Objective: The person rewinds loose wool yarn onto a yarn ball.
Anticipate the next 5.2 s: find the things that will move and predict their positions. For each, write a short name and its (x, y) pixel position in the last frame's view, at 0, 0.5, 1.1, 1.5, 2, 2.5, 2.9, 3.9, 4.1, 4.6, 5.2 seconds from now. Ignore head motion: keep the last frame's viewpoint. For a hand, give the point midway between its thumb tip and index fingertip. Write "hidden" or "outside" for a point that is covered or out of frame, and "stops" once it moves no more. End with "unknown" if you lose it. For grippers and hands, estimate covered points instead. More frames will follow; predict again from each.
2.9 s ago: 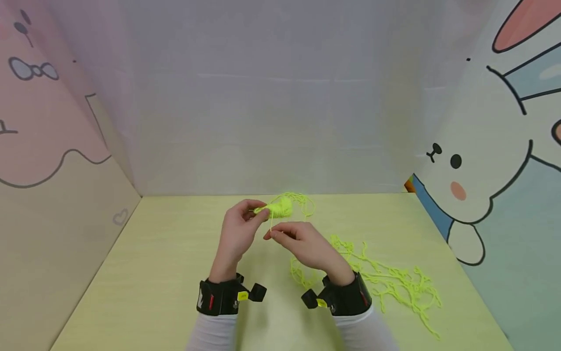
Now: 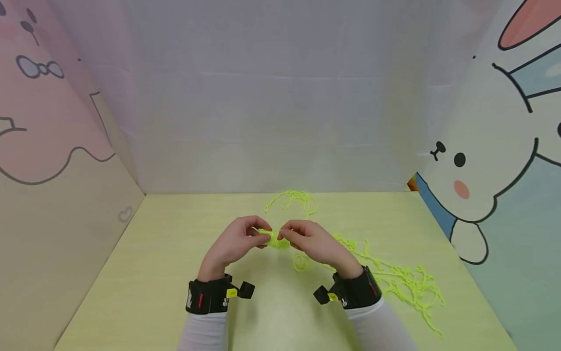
neon yellow yarn ball with loose strand: (277, 240) (279, 222) (278, 239) (276, 250) (278, 239) (279, 219) (278, 239) (279, 229) (279, 223) (275, 238) (276, 239)
left hand: (270, 235) (266, 222) (263, 229) (268, 239) (268, 234) (264, 217) (265, 226) (268, 226) (265, 220) (262, 228) (264, 230)
right hand: (279, 236) (273, 249) (276, 249) (287, 237) (285, 237) (279, 253) (282, 249) (281, 254) (277, 260) (277, 247) (289, 233)

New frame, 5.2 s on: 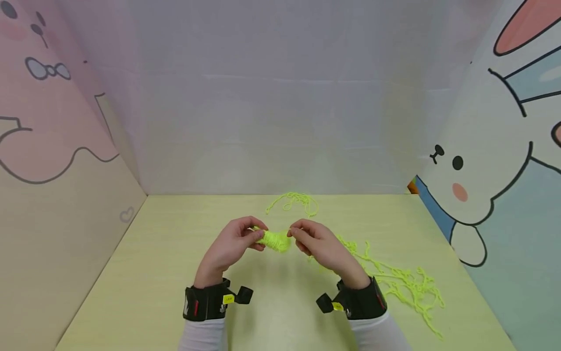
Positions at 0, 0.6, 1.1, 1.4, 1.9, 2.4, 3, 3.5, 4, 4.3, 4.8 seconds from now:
neon yellow yarn ball with loose strand: (276, 241) (272, 220) (275, 252) (275, 259) (277, 256) (279, 262) (276, 231) (276, 227) (268, 230) (274, 249) (278, 255)
left hand: (265, 232) (258, 218) (263, 244) (265, 245) (267, 245) (268, 251) (269, 224) (271, 221) (269, 227) (276, 245) (279, 250)
right hand: (288, 235) (276, 250) (282, 252) (288, 253) (285, 243) (289, 250) (274, 236) (276, 233) (283, 238) (288, 252) (284, 234)

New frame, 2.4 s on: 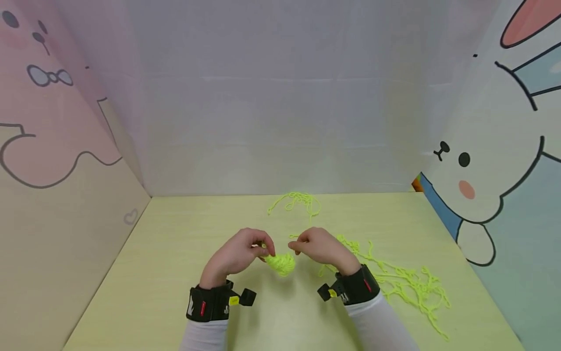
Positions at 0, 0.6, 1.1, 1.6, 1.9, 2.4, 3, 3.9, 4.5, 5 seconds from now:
neon yellow yarn ball with loose strand: (280, 263) (277, 232) (277, 228) (269, 231) (275, 250) (279, 257) (273, 227) (280, 254) (274, 228) (280, 243)
left hand: (269, 253) (270, 225) (272, 222) (270, 228) (277, 246) (280, 251) (269, 223) (282, 246) (268, 223) (276, 239)
right hand: (291, 251) (275, 237) (277, 235) (284, 239) (290, 253) (285, 236) (279, 255) (288, 238) (275, 257) (281, 248)

